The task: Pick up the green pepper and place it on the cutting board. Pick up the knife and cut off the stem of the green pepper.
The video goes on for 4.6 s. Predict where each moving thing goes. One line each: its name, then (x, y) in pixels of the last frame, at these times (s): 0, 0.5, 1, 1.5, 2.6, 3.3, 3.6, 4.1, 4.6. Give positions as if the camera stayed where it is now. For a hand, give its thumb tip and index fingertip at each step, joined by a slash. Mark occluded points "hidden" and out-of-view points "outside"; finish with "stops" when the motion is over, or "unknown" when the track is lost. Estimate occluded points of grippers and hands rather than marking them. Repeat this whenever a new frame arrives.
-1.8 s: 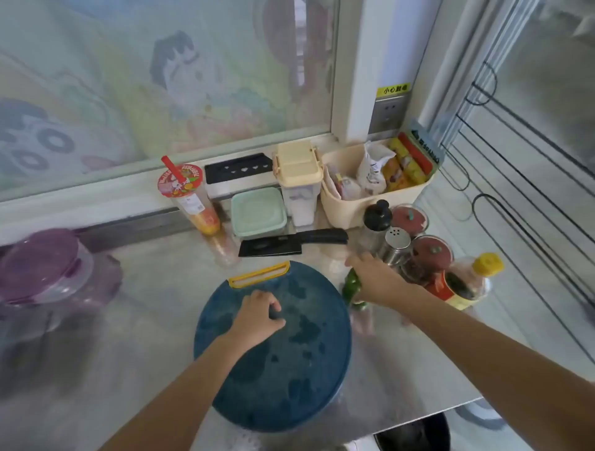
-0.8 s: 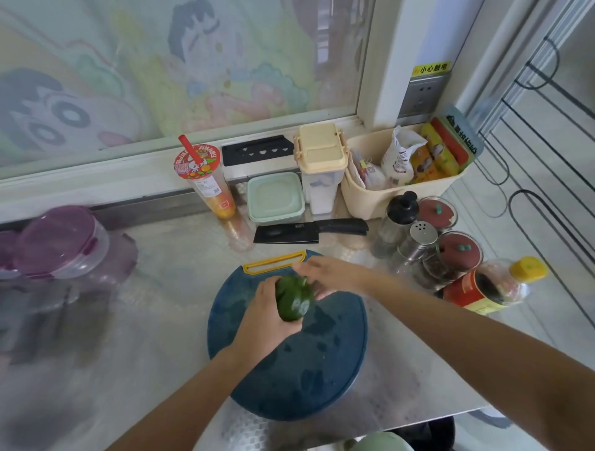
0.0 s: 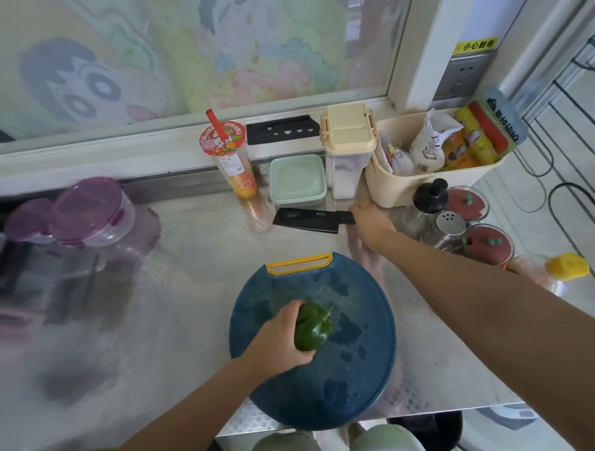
green pepper: (312, 326) (310, 322) (318, 325) (319, 327) (324, 326) (327, 332) (329, 333) hidden hidden
black kitchen knife: (327, 220) (338, 241) (338, 299) (332, 300) (332, 299) (333, 303) (334, 305) (337, 308) (346, 309)
left hand: (321, 351)/(309, 302) (329, 341)/(307, 302) (338, 344)/(313, 305) (341, 344)/(313, 307) (339, 334)/(318, 303) (344, 349)/(326, 310) (345, 341)/(326, 312) (342, 356)/(328, 336) (344, 374)/(332, 335)
right hand: (364, 228)/(354, 216) (360, 253)/(362, 250) (342, 306)/(350, 336) (339, 305)/(338, 336) (340, 312)/(337, 314) (341, 311)/(335, 330) (341, 312)/(337, 331) (343, 316)/(342, 332) (356, 327)/(353, 332)

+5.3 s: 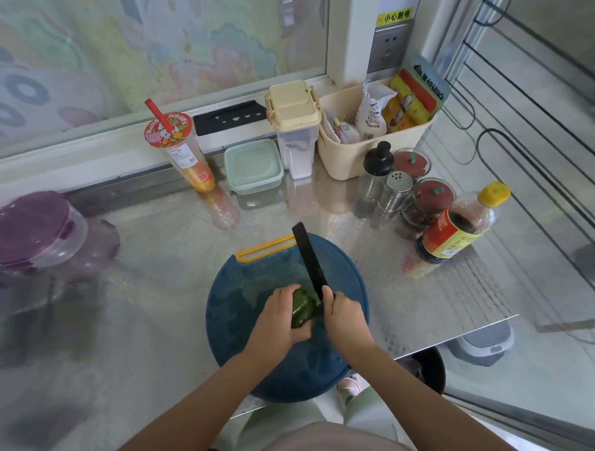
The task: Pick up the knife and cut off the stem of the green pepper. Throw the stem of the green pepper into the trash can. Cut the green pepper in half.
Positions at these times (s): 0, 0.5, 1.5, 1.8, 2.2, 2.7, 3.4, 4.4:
green pepper: (302, 308) (289, 312) (270, 313) (302, 311) (366, 326) (363, 331) (283, 295) (281, 295)
black kitchen knife: (317, 277) (321, 270) (320, 268) (320, 268) (320, 268) (320, 268) (319, 265) (311, 264)
green pepper stem: hidden (308, 298) (334, 295) (341, 294) (459, 372) hidden hidden hidden
left hand: (313, 319)/(300, 283) (304, 328)/(287, 287) (275, 339)/(269, 294) (307, 321)/(301, 294) (378, 330)/(362, 308) (372, 339)/(361, 313) (293, 314)/(288, 278) (282, 297)/(267, 291)
right hand: (328, 288)/(325, 301) (330, 279)/(331, 309) (312, 300)/(283, 278) (344, 301)/(338, 291) (444, 370)/(453, 382) (465, 351)/(477, 348) (329, 279)/(337, 256) (325, 283)/(335, 283)

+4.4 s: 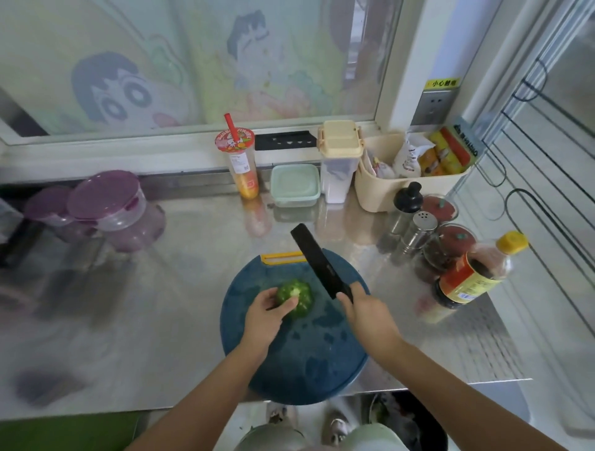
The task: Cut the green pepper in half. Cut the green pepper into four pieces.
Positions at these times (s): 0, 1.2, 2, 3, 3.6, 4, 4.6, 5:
green pepper: (295, 298) (291, 289) (289, 284) (285, 304) (280, 300) (279, 301) (282, 301) (277, 298)
black kitchen knife: (328, 275) (306, 293) (301, 291) (298, 302) (301, 288) (292, 308) (290, 315) (286, 316)
left hand: (296, 298)/(283, 291) (300, 296)/(294, 301) (298, 298)/(293, 301) (292, 330)/(280, 303) (292, 321)/(266, 306) (294, 318)/(270, 300) stops
right hand: (338, 293)/(347, 297) (321, 311)/(327, 310) (315, 304)/(322, 308) (308, 314)/(315, 316) (311, 304)/(320, 307) (305, 325)/(314, 326) (304, 336)/(310, 332) (303, 342)/(302, 332)

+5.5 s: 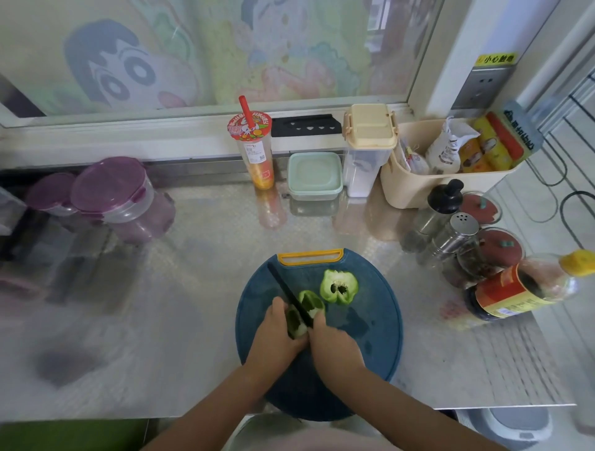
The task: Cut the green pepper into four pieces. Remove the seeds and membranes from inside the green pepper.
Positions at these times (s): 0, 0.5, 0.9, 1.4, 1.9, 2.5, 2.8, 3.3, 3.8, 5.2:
green pepper: (297, 321) (280, 312) stops
black kitchen knife: (299, 307) (304, 295) (368, 285) (363, 301) (356, 306) (348, 302) (346, 298) (347, 297) (385, 255) (397, 274)
green pepper piece: (338, 286) (338, 286) (350, 289) (363, 301) (365, 306) (357, 297) (355, 291) (356, 311) (355, 294) (481, 331)
left hand: (317, 329)/(293, 316) (305, 322)/(273, 284) (338, 304)/(337, 260) (355, 315)/(339, 283) (355, 314)/(335, 284) (353, 317)/(335, 286) (352, 314)/(336, 285) (347, 331)/(340, 292) (344, 301)/(338, 279) (416, 348)/(446, 309)
right hand: (316, 334)/(315, 323) (316, 316)/(323, 321) (373, 307)/(377, 318) (370, 324)/(375, 329) (362, 332)/(367, 335) (359, 337)/(358, 321) (355, 327)/(356, 319) (353, 318)/(359, 315) (393, 273)/(398, 278) (422, 318)/(432, 296)

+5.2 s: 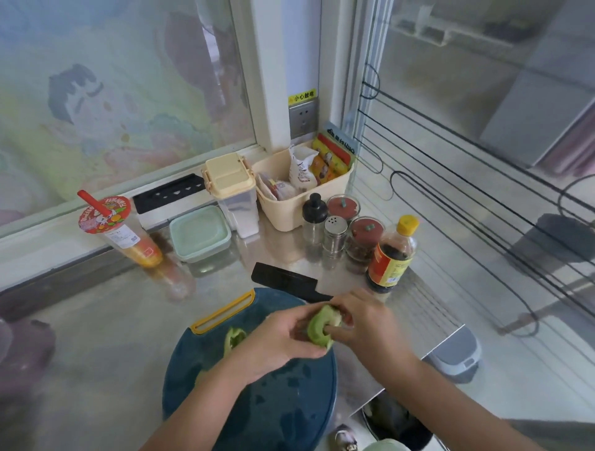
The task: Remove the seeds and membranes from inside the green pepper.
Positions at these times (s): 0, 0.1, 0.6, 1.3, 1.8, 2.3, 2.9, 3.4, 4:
green pepper piece: (323, 326) (335, 325) (407, 362) (446, 384) (443, 371) (440, 374) (433, 366) (430, 360) (435, 358)
left hand: (326, 353)/(334, 306) (342, 352)/(347, 303) (424, 392)/(433, 375) (461, 393)/(465, 394) (460, 383)/(469, 386) (448, 387)/(457, 376) (432, 399)/(447, 356) (429, 392)/(441, 349) (434, 390)/(447, 344)
right hand: (323, 323)/(324, 300) (337, 324)/(335, 306) (414, 417)/(417, 388) (456, 376)/(447, 374) (457, 369)/(452, 374) (478, 380)/(475, 380) (475, 391)/(459, 380) (462, 392)/(451, 391) (465, 368)/(462, 366)

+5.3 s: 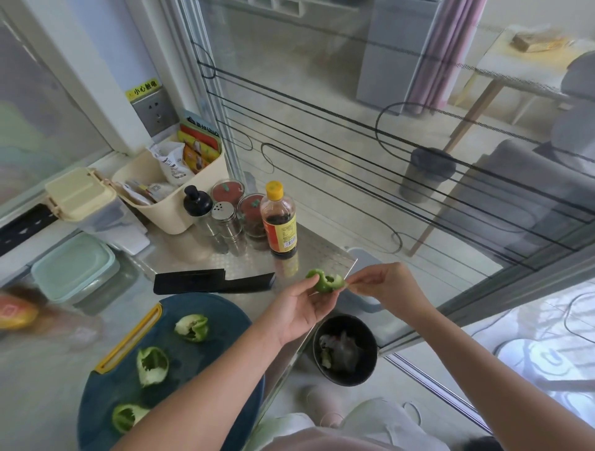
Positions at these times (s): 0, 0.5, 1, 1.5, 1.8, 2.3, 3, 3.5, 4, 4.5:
green pepper piece: (325, 281) (328, 298) (336, 308) (335, 302) (336, 303) (321, 302) (323, 306) (244, 302) (140, 322) (159, 319)
green pepper piece: (192, 327) (192, 327) (192, 327) (192, 327) (192, 327) (192, 327) (192, 327) (192, 327) (192, 327) (210, 322)
left hand: (325, 279)/(333, 279) (321, 294)/(330, 298) (332, 290)/(352, 301) (327, 282)/(351, 302) (327, 284)/(353, 307) (314, 288)/(339, 310) (317, 299)/(336, 300) (239, 307)/(256, 291) (157, 328)/(138, 313) (178, 322)/(151, 311)
right hand: (352, 289)/(349, 283) (348, 296)/(347, 294) (333, 300)/(332, 296) (338, 288)/(331, 291) (343, 285)/(336, 290) (353, 301)/(350, 300) (368, 315)/(366, 318) (325, 287)/(320, 287) (198, 332)/(187, 299) (217, 321)/(206, 310)

